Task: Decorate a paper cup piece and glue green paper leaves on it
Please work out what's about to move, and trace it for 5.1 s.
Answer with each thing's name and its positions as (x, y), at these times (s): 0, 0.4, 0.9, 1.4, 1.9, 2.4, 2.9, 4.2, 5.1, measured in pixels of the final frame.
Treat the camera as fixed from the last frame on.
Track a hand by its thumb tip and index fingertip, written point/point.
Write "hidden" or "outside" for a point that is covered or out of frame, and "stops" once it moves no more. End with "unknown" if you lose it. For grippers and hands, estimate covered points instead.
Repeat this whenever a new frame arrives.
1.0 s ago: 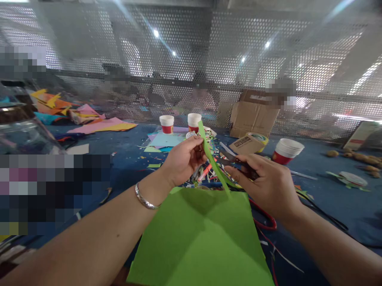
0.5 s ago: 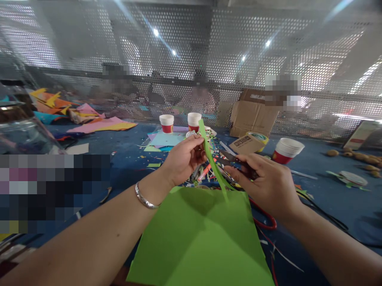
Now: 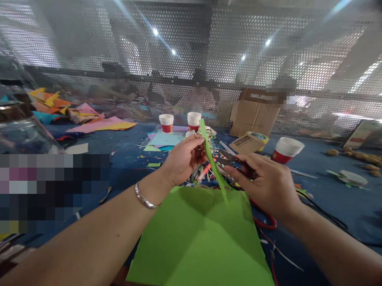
long green paper strip: (212, 160) (212, 161) (223, 166) (225, 159) (220, 156) (215, 152) (213, 152) (207, 150) (216, 156)
small metal snips: (235, 160) (235, 160) (236, 159) (237, 157) (236, 157) (231, 161) (230, 162) (225, 164) (230, 162)
left hand: (204, 139)/(203, 143) (204, 139)/(203, 143) (213, 146)/(211, 151) (217, 147)/(215, 152) (211, 146)/(207, 144) (209, 147)/(210, 145) (207, 147)/(204, 145) (203, 146)/(201, 143) (212, 153)/(209, 151)
right hand: (226, 168)/(232, 160) (226, 169)/(232, 160) (229, 165)/(233, 158) (232, 161)/(237, 158) (231, 163)/(233, 161) (226, 166)/(228, 168) (225, 167)/(224, 171) (222, 168)/(221, 173) (224, 167)/(226, 178)

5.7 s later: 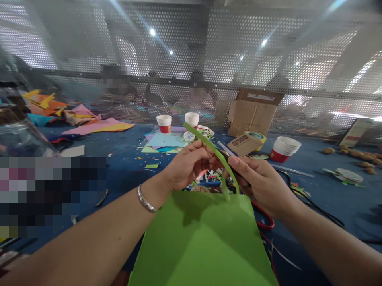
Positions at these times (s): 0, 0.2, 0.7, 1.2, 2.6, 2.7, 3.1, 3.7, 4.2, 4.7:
long green paper strip: (218, 155) (222, 160) (222, 155) (221, 159) (231, 167) (231, 169) (229, 170) (227, 167) (238, 174) (237, 175)
left hand: (213, 158)/(215, 155) (216, 158)/(216, 157) (213, 149)/(212, 146) (210, 144)/(214, 143) (221, 158)/(223, 156) (221, 158)/(224, 157) (222, 162)/(224, 162) (223, 163)/(225, 163) (218, 155)/(221, 159) (218, 160)/(220, 161)

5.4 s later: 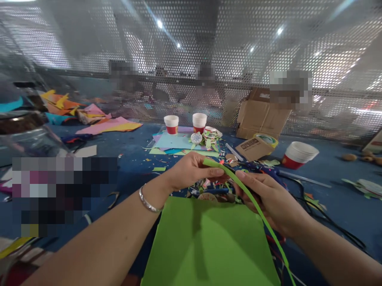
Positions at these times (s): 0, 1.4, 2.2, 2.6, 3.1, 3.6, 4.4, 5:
long green paper strip: (241, 185) (213, 167) (209, 161) (212, 153) (214, 154) (213, 163) (210, 158) (209, 158)
small metal snips: (235, 172) (235, 186) (188, 225) (228, 161) (226, 163) (226, 161) (223, 163) (223, 163)
left hand: (226, 174)/(229, 176) (197, 145)/(199, 151) (205, 148)/(204, 157) (211, 151)/(210, 160) (215, 150)/(213, 154) (205, 143)/(202, 146) (202, 138)/(199, 140) (200, 137)/(197, 140)
right hand: (234, 171)/(238, 196) (227, 189)/(237, 199) (187, 244)/(194, 236) (218, 167)/(226, 174) (220, 167)/(221, 173) (225, 163)/(226, 175) (223, 159)/(220, 181) (224, 157)/(220, 181)

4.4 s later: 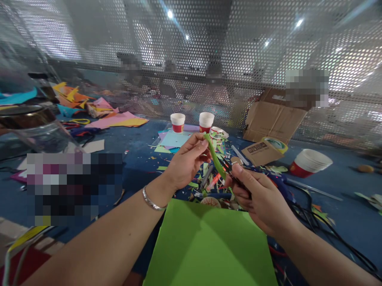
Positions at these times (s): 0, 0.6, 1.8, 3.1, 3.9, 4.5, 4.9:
left hand: (210, 142)/(207, 144) (209, 141)/(205, 143) (208, 141)/(205, 143) (203, 138)/(202, 139) (215, 147)/(210, 149) (221, 157)/(217, 160) (221, 159)/(216, 161)
right hand: (232, 166)/(226, 187) (233, 164)/(227, 187) (232, 165)/(226, 187) (228, 167)/(225, 187) (231, 165)/(228, 185) (237, 162)/(232, 182) (234, 163)/(232, 184)

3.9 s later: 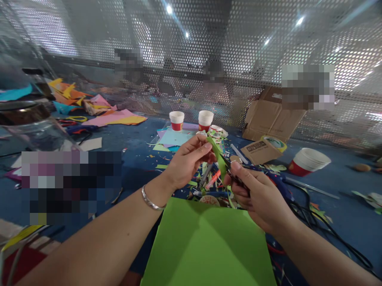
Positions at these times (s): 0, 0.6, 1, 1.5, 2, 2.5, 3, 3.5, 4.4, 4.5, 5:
long green paper strip: (220, 159) (222, 160) (223, 162) (222, 164) (224, 168) (225, 169) (226, 175) (225, 173) (189, 147) stops
small metal snips: (230, 168) (233, 168) (232, 167) (231, 167) (231, 168) (231, 168) (230, 168) (241, 162) (307, 236) (308, 242) (287, 231)
left hand: (214, 145)/(209, 147) (219, 155)/(216, 158) (220, 157)/(215, 159) (223, 160)/(216, 162) (224, 163)/(216, 165) (226, 165)/(218, 167) (229, 170)/(220, 172) (219, 154)/(213, 158) unknown
right hand: (230, 163)/(227, 184) (236, 160)/(231, 180) (233, 161)/(231, 182) (231, 162)/(231, 183) (231, 163)/(232, 183) (230, 162)/(232, 184) (230, 164)/(233, 186) (228, 169)/(232, 173) (293, 234)/(293, 232) (293, 238)/(293, 233) (269, 228)/(270, 218)

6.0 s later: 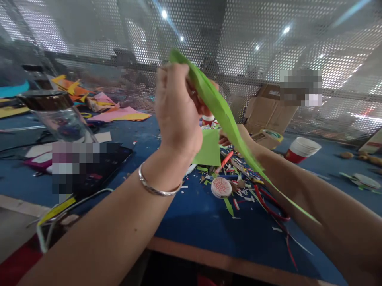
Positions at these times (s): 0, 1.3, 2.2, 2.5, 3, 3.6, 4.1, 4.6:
long green paper strip: (227, 121) (242, 187) (262, 194) (271, 198) (273, 193) (267, 193) (267, 191) (267, 200)
large green paper sheet: (206, 148) (195, 151) stops
left hand: (182, 64)/(185, 76) (248, 150)/(243, 153) (273, 166)/(262, 170) (275, 171)/(264, 175) (281, 172)/(270, 175) (281, 178)/(261, 166) (289, 185)/(264, 182) (290, 191)/(266, 189)
right hand: (215, 130)/(216, 129) (251, 157)/(248, 153) (270, 145)/(271, 151) (271, 144)/(270, 151) (270, 144)/(271, 151) (271, 145)/(270, 151) (272, 145)/(271, 150) (269, 146)/(269, 153)

